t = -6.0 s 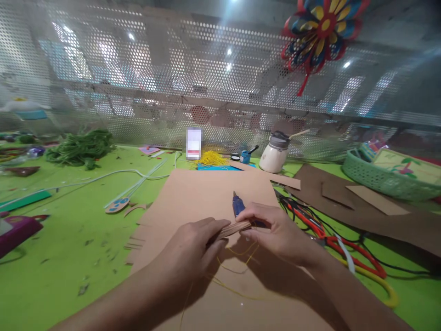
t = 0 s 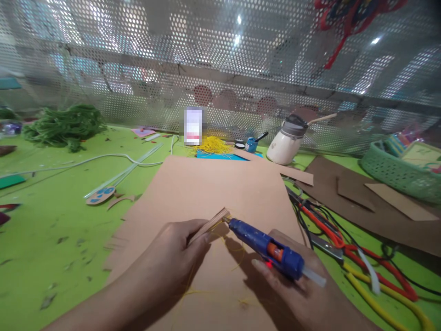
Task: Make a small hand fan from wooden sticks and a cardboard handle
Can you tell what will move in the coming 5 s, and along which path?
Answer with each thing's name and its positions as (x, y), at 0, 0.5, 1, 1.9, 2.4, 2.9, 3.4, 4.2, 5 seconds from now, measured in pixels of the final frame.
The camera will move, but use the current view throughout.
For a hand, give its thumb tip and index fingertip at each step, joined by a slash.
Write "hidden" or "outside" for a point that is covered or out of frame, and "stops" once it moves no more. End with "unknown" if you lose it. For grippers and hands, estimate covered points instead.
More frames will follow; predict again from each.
blue hot glue gun: hidden hidden (271, 245) (270, 244) (270, 245) (272, 244) (271, 243) (263, 262) (262, 264)
left hand: (218, 231)/(219, 247) (216, 234)/(216, 251) (214, 235)/(215, 251) (214, 235)/(214, 251) (214, 235)/(214, 250) (214, 236)/(215, 248) (210, 238)/(211, 251) (222, 232)/(218, 251) (222, 234)/(218, 254)

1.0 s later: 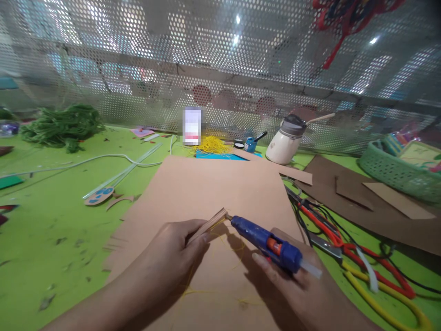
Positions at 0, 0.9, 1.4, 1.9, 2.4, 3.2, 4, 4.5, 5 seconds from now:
blue hot glue gun: (269, 244) (269, 243) (269, 244) (270, 243) (270, 242) (262, 261) (260, 264) (275, 189) (238, 177)
thin yellow string: (207, 291) (206, 292) (206, 292) (206, 293) (206, 293) (206, 293) (204, 294) (209, 296) (206, 304)
left hand: (214, 234)/(215, 250) (213, 235)/(213, 251) (213, 235)/(213, 250) (213, 236)/(215, 248) (210, 238)/(211, 251) (221, 232)/(217, 251) (222, 233)/(217, 254) (218, 240)/(217, 256) (223, 242)/(220, 258)
right hand: (258, 253)/(265, 270) (258, 253)/(261, 265) (258, 253)/(268, 272) (257, 255)/(262, 268) (255, 253)/(257, 262) (249, 272)/(260, 283) (248, 275)/(255, 283) (266, 193)/(272, 194) (240, 174)/(239, 166)

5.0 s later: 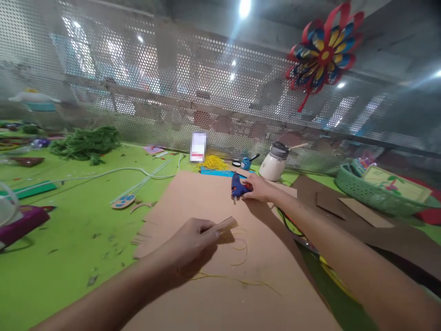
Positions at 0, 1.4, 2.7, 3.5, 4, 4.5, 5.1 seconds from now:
stack of brown cardboard strips: (220, 227) (231, 237) (235, 244) (236, 248) (238, 240) (233, 247) (236, 245)
thin yellow string: (220, 277) (231, 277) (232, 277) (237, 273) (233, 279) (239, 270) (231, 282)
left hand: (232, 231)/(229, 246) (241, 239)/(229, 260) (247, 248)/(245, 273) (243, 253)/(245, 276) (241, 244)/(232, 266) (245, 251)/(245, 273) (246, 251)/(246, 274)
right hand: (240, 186)/(239, 180) (248, 237)/(243, 223) (239, 247)/(240, 217) (249, 242)/(245, 220) (258, 232)/(246, 215) (239, 248)/(235, 222) (252, 234)/(239, 220)

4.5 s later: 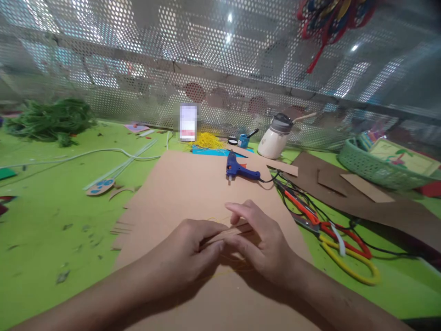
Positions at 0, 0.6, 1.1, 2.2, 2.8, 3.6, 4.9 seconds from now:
stack of brown cardboard strips: (222, 236) (225, 234) (222, 234) (224, 238) (217, 215) (208, 188) (205, 194)
thin yellow string: (227, 263) (217, 278) (207, 284) (206, 295) (189, 295) (192, 270) (191, 264)
left hand: (235, 242)/(235, 263) (236, 241)/(236, 265) (234, 241)/(233, 258) (237, 242)/(234, 259) (224, 224)/(212, 235) (212, 187)/(208, 203) (211, 191)/(211, 197)
right hand: (229, 237)/(224, 209) (244, 222)/(229, 207) (240, 224)/(233, 208) (234, 230)/(221, 216) (249, 214)/(259, 226) (254, 189)/(257, 205) (250, 320)/(266, 322)

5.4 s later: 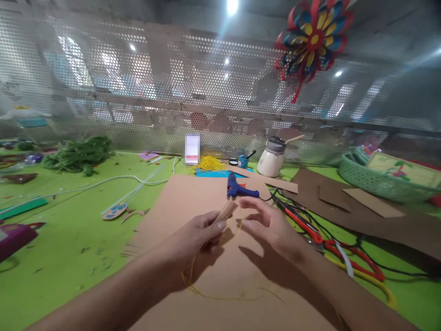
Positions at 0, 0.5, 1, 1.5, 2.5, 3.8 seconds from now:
stack of brown cardboard strips: (225, 213) (219, 234) (199, 212) (190, 211) (189, 201) (207, 218)
thin yellow string: (200, 292) (203, 289) (212, 272) (204, 266) (199, 265) (228, 276)
left hand: (232, 224)/(224, 234) (221, 238)/(224, 245) (197, 220)/(204, 210) (189, 218)/(197, 211) (183, 208)/(194, 199) (209, 223)/(214, 223)
right hand: (243, 222)/(239, 202) (254, 231)/(255, 241) (289, 203)/(282, 206) (288, 201)/(290, 209) (251, 231)/(253, 234) (302, 242)/(301, 259)

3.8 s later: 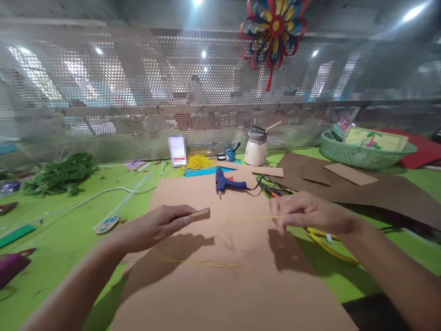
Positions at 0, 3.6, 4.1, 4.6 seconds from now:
stack of brown cardboard strips: (194, 216) (199, 235) (200, 178) (185, 135)
thin yellow string: (217, 264) (240, 276) (234, 258) (176, 251)
left hand: (195, 221)/(204, 219) (181, 246)/(208, 232) (186, 191)/(187, 190) (186, 142)/(190, 142)
right hand: (278, 221)/(280, 236) (343, 170)/(349, 193) (252, 199)/(240, 192) (195, 253)/(194, 263)

